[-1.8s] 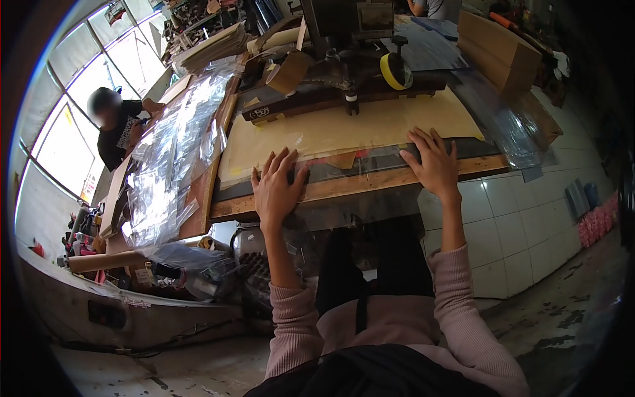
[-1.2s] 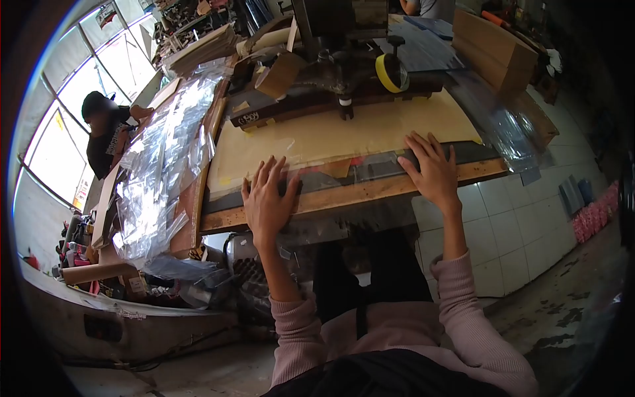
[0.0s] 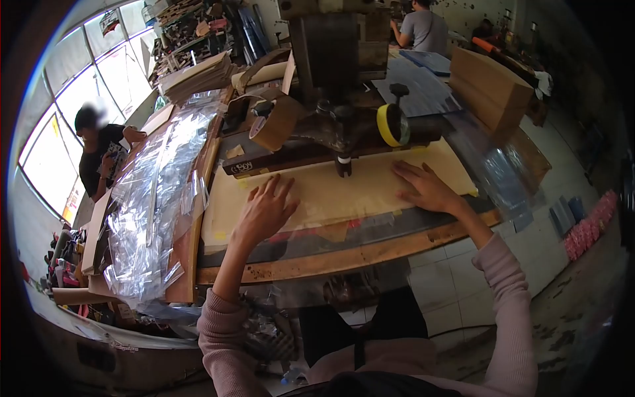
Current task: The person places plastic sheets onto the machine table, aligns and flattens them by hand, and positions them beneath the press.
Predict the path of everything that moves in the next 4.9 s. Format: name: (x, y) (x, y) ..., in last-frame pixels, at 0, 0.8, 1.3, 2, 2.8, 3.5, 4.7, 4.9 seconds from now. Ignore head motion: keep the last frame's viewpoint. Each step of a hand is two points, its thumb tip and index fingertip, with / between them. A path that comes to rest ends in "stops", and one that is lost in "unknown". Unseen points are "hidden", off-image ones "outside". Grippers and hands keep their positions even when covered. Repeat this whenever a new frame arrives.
clear plastic sheet: (342, 228) (346, 223) (347, 222) (344, 224) (349, 223) (360, 226) (376, 242) (368, 227)
left hand: (294, 200)/(288, 175) (294, 203)/(289, 176) (293, 200)/(288, 176) (295, 204)/(289, 179) (295, 230)/(291, 200) (300, 220)/(305, 186) (327, 257)/(319, 221) (323, 234)/(309, 202)

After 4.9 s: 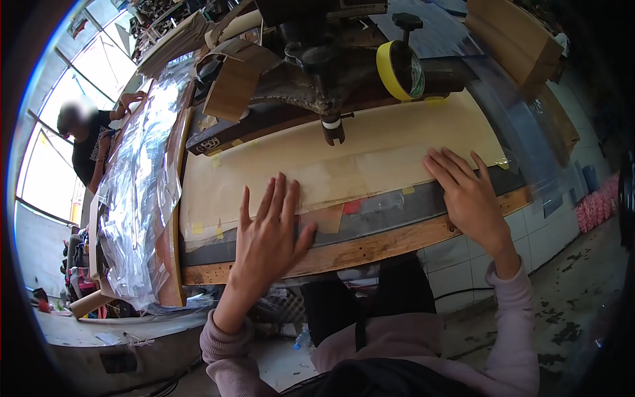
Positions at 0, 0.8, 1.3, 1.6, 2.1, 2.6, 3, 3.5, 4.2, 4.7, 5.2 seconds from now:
clear plastic sheet: (369, 212) (350, 203) (349, 203) (346, 203) (345, 200) (344, 200) (348, 202) (345, 200) stops
left hand: (311, 224)/(290, 183) (284, 184)/(270, 152) (286, 178)/(270, 146) (285, 173)/(266, 144) (293, 182)/(272, 153) (289, 178)/(269, 150) unknown
right hand: (449, 184)/(431, 160) (412, 133)/(403, 118) (409, 142)/(404, 122) (408, 143)/(405, 120) (406, 140)/(406, 120) (404, 138)/(402, 118) (402, 137)/(402, 117) (403, 138)/(402, 118) (405, 138)/(402, 117) stops

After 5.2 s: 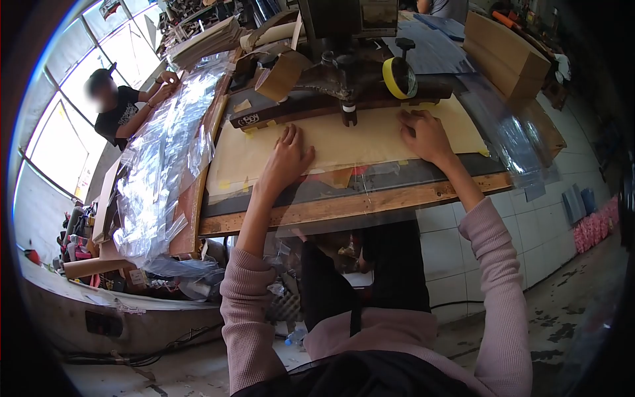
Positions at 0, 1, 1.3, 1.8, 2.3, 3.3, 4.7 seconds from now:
left hand: (309, 147)/(295, 126) (310, 148)/(295, 127) (310, 149)/(295, 128) (310, 148)/(295, 128) (327, 183)/(317, 159) (347, 215)/(337, 196) (347, 216)/(338, 196)
right hand: (405, 128)/(402, 115) (403, 126)/(399, 113) (403, 127)/(400, 114) (404, 126)/(400, 114) (407, 157)/(408, 148) unknown

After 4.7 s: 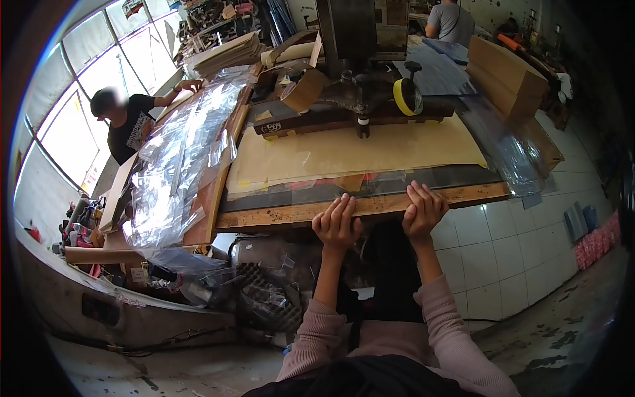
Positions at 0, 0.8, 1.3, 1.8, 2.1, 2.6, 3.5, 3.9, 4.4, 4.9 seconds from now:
left hand: (359, 216)/(350, 199) (359, 215)/(350, 198) (359, 216)/(350, 199) (359, 215)/(351, 198) (360, 216)/(351, 199) (292, 232)/(285, 217) (292, 232)/(288, 218) (292, 230)/(287, 217) (292, 232)/(288, 220) (292, 237)/(287, 223)

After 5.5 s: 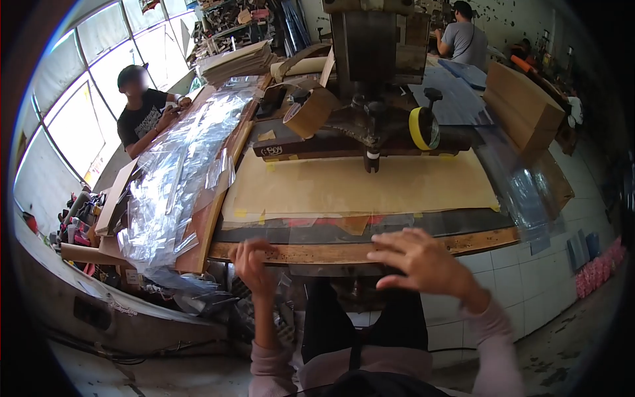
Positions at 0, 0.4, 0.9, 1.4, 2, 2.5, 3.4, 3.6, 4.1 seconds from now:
clear plastic sheet: (359, 215) (350, 219) (353, 213) (354, 214) (357, 215) (358, 217) (368, 219) (370, 216) (394, 185)
left hand: (255, 249)/(269, 248) (311, 181)/(314, 163) (314, 179)/(310, 159) (315, 179)/(310, 159) (317, 177)/(310, 158) (319, 186)/(312, 167) (330, 197)/(321, 179) (328, 199)/(323, 184) (319, 158)/(301, 136)
right hand: (377, 287)/(375, 256) (385, 202)/(378, 188) (388, 198)/(377, 179) (387, 201)/(376, 178) (388, 195)/(380, 175) (391, 200)/(380, 179) (416, 243)/(409, 215) (415, 197)/(412, 176) (472, 160)/(467, 167)

